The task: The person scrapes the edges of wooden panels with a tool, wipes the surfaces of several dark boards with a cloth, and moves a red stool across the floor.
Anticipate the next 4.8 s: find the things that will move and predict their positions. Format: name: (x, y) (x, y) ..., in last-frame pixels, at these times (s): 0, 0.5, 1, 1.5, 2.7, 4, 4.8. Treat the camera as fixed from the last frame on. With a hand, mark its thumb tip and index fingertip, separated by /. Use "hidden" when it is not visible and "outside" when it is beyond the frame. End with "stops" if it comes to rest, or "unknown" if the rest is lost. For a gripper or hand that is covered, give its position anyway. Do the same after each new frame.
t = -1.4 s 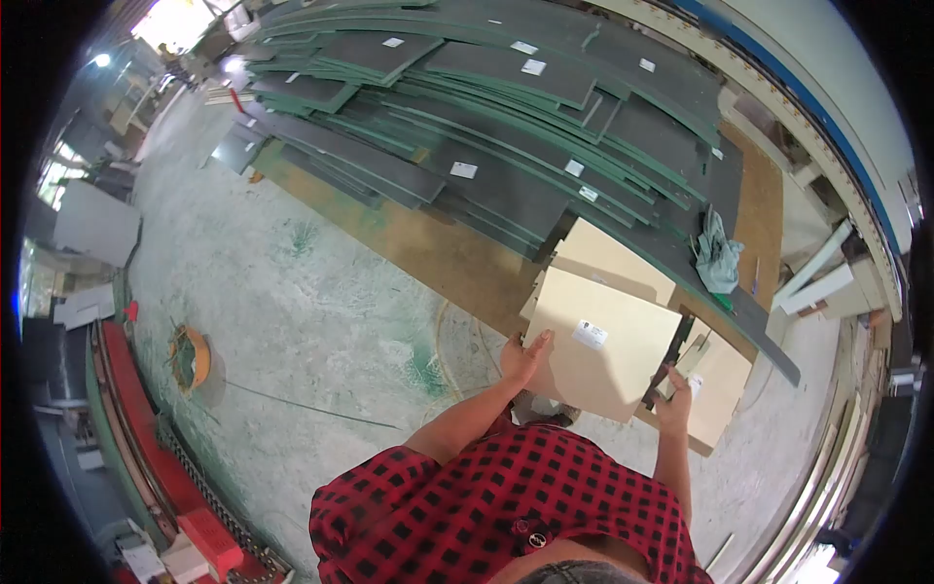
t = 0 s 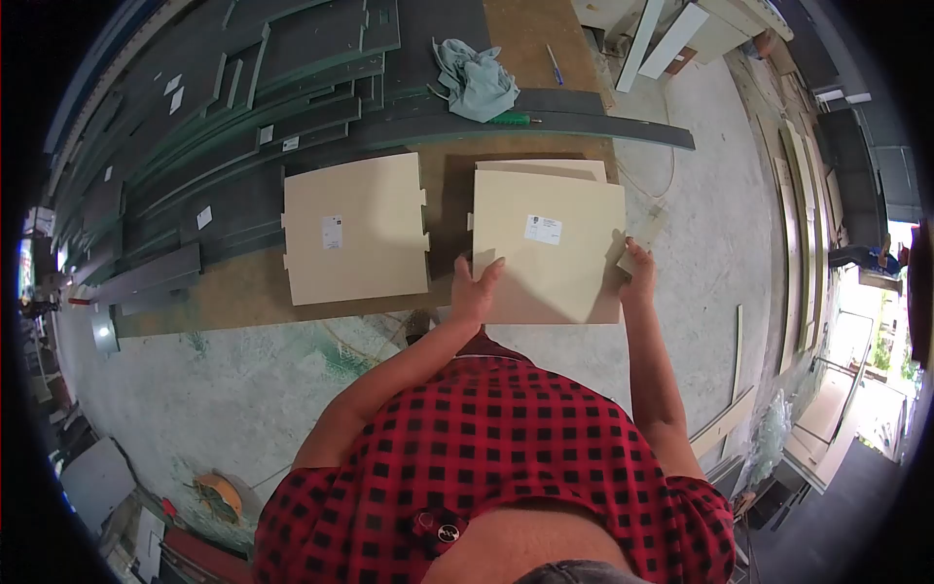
scraper tool with wooden handle and metal blade: (639, 239) (636, 205) (631, 205) (628, 203) (419, 225) (430, 253) (259, 280)
beige wooden panel with label: (547, 245) (553, 222) (554, 219) (545, 217) (549, 227) stops
beige wooden panel with label: (355, 229) (355, 229) (355, 229) (355, 229) (343, 237) (328, 276) (314, 207)
left hand: (498, 261)/(476, 255) (526, 232)/(480, 239) (529, 239)/(485, 237) (508, 234)/(477, 229) (299, 272)/(285, 255) (257, 289)/(267, 273) (229, 208)/(239, 224)
right hand: (630, 244)/(630, 235) (626, 209)/(623, 205) (624, 208)/(621, 203) (618, 206)/(616, 201) (412, 241)/(412, 232) (422, 267)/(419, 247) (272, 322)/(282, 294)

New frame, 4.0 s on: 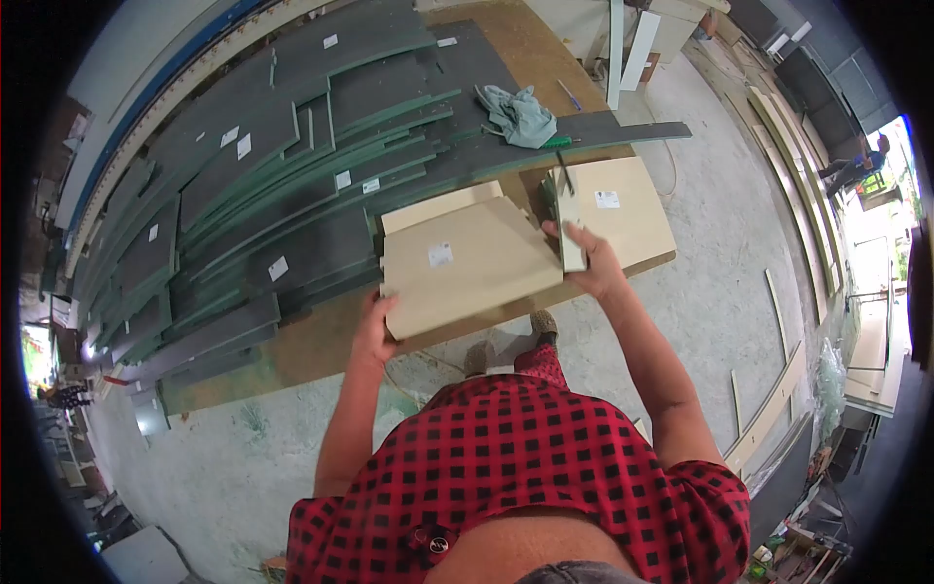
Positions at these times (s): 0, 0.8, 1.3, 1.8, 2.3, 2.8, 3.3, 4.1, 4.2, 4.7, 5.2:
scraper tool with wooden handle and metal blade: (569, 219) (443, 246) (387, 264) (485, 234) (443, 246) (475, 237) (445, 254) (411, 264) (400, 265) (482, 237) (444, 255)
beige wooden panel with label: (470, 267) (447, 209) (451, 204) stops
left hand: (392, 294)/(392, 284) (357, 216)/(371, 230) stops
right hand: (569, 227)/(554, 221) (461, 282)/(468, 257) (417, 295)/(423, 276) (497, 270)/(508, 251) (464, 282)/(470, 259) (488, 273)/(495, 251) (466, 290)/(472, 265) (439, 297)/(447, 280) (430, 296)/(438, 281) (492, 271)/(501, 254) (466, 288)/(473, 270)

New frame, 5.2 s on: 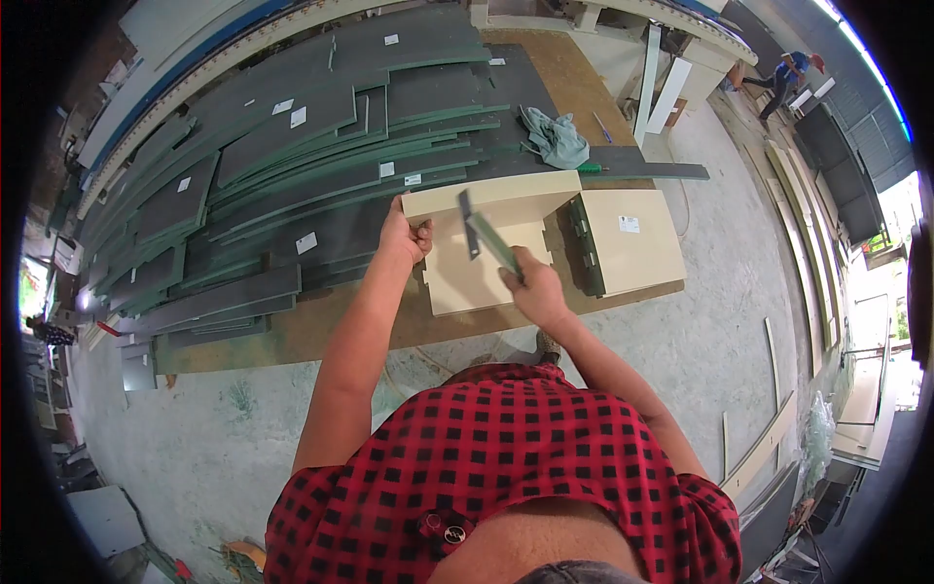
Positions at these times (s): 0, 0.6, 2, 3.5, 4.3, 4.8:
scraper tool with wooden handle and metal blade: (490, 239) (613, 243) (585, 281) (558, 236) (577, 220) (558, 248)
beige wooden panel with label: (493, 197) (510, 210) (495, 280) (495, 222) (510, 234) (529, 233)
left hand: (406, 191)/(423, 206) (413, 210)/(426, 222) (446, 298)/(439, 306) (457, 237)/(436, 233) (458, 257)/(434, 246) (469, 263)/(444, 248)
right hand: (506, 272)/(514, 257) (599, 257)/(600, 256) (582, 286)/(574, 281) (563, 225)/(551, 220) (599, 245)/(597, 237) (578, 281)/(578, 267)

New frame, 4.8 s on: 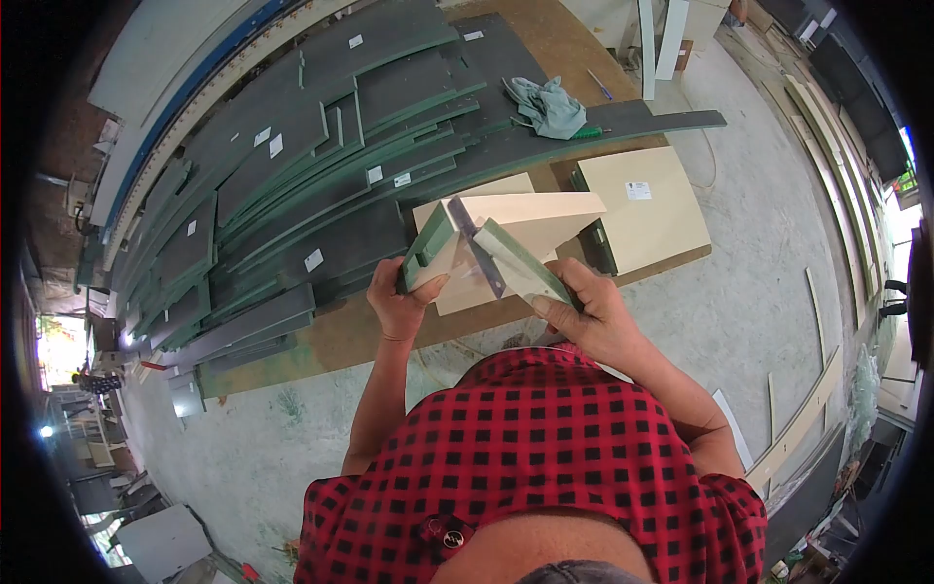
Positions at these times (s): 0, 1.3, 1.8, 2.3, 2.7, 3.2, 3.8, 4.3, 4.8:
scraper tool with wooden handle and metal blade: (514, 263) (592, 236) (587, 235) (637, 207) (551, 234) (527, 262) (524, 273) (629, 220) (604, 223)
beige wooden panel with label: (504, 234) (481, 242) (477, 243) (476, 239) (481, 244) stops
left hand: (441, 277)/(414, 266) (424, 277)/(401, 269) (419, 276)/(398, 271) (418, 279)/(397, 274) (424, 284)/(399, 275) (427, 286)/(402, 281) (426, 287)/(400, 288) (424, 290)/(397, 291) (422, 287)/(398, 283)
right hand: (539, 301)/(543, 280) (601, 264)/(600, 267) (595, 263)/(597, 258) (607, 246)/(611, 226) (558, 265)/(559, 233) (553, 288)/(550, 261) (547, 296)/(545, 269) (608, 251)/(605, 230) (596, 230)/(583, 223)

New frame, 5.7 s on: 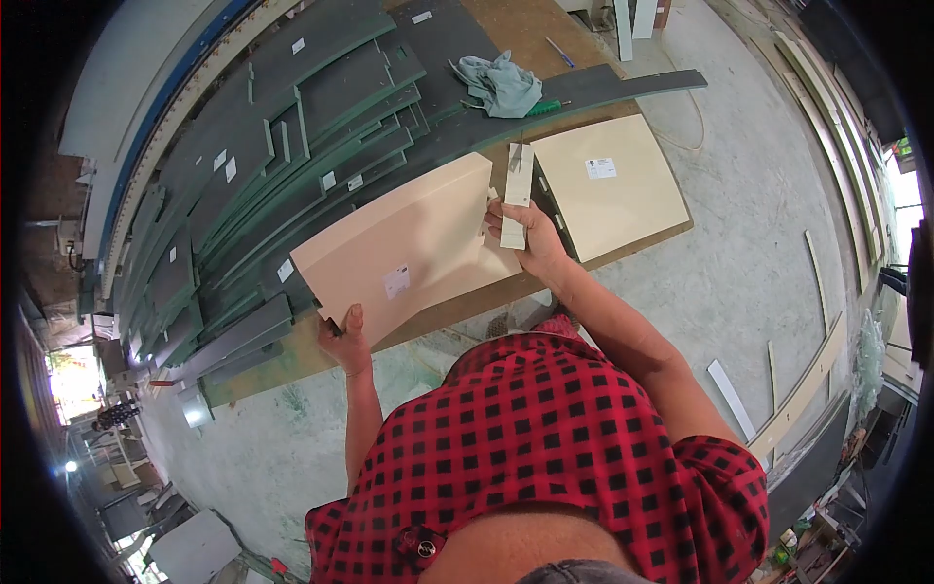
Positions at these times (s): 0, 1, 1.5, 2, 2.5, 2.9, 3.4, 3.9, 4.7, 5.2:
scraper tool with wooden handle and metal blade: (517, 194) (684, 141) (676, 126) (673, 132) (664, 130) (662, 133) (663, 132) (606, 127) (494, 228) (511, 234)
beige wooden panel with label: (401, 251) (616, 188) (612, 176) stops
beige wooden panel with label: (474, 272) (474, 272) (474, 272) (474, 272) (474, 272) (474, 272) (474, 272) (445, 241) (442, 242) (448, 262)
left hand: (355, 305)/(340, 300) (559, 190)/(552, 199) (557, 186)/(533, 200) (572, 189)/(556, 209) (582, 197)/(561, 207) (578, 203)/(558, 211) (446, 254)/(409, 246) (413, 291)/(399, 296) (417, 290)/(407, 291) (392, 313)/(398, 316)
right hand: (507, 208)/(499, 201) (677, 151)/(674, 146) (670, 134)/(667, 130) (665, 137)/(663, 134) (656, 138)/(655, 137) (653, 141)/(652, 140) (654, 140)/(652, 139) (599, 159)/(604, 149) (490, 250)/(491, 243) (507, 248)/(503, 244)

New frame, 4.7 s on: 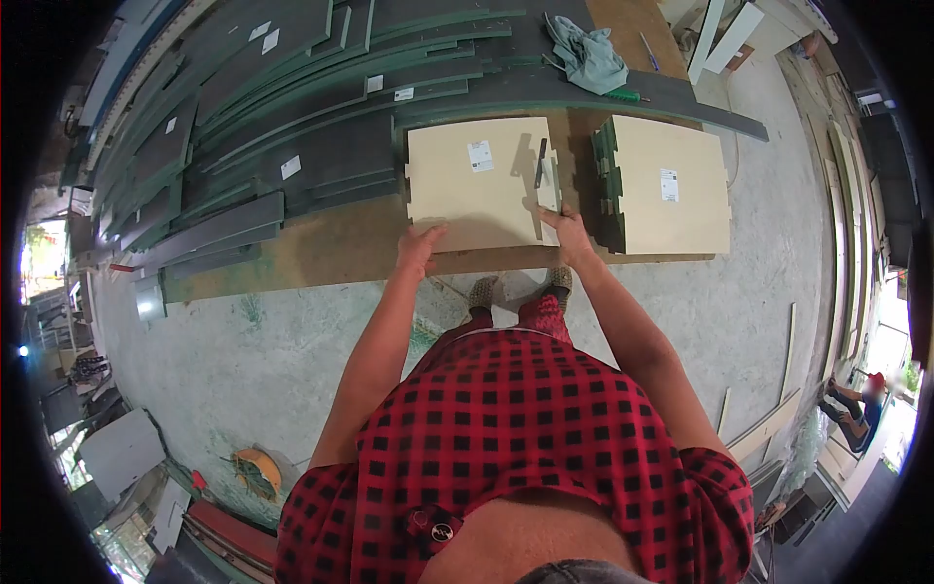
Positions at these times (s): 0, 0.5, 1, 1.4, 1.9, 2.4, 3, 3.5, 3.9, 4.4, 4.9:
scraper tool with wooden handle and metal blade: (547, 190) (579, 203) (606, 130) (433, 197) (477, 183) (544, 173) (554, 164) (466, 178) (613, 173) (601, 199) (582, 215)
beige wooden panel with label: (479, 185) (486, 207) (482, 157) (483, 140) (483, 141) (480, 142) (481, 142) (484, 142) (485, 155) (492, 203) (478, 193)
left hand: (444, 227)/(427, 224) (413, 244)/(414, 249) (383, 153)/(389, 172) (378, 139)/(383, 158) (377, 142)/(383, 164) (380, 144)/(385, 165) (379, 143)/(385, 164) (378, 143)/(387, 163) (379, 153)/(389, 175) (411, 188)/(424, 197) (411, 188)/(420, 184)
right hand: (538, 211)/(537, 203) (572, 214)/(564, 209) (577, 170)/(583, 159) (446, 233)/(461, 215) (478, 226)/(499, 220) (530, 214)/(552, 209) (531, 201)/(552, 202) (474, 217)/(495, 207) (598, 180)/(594, 182) (579, 226)/(585, 207) (561, 244)/(568, 220)

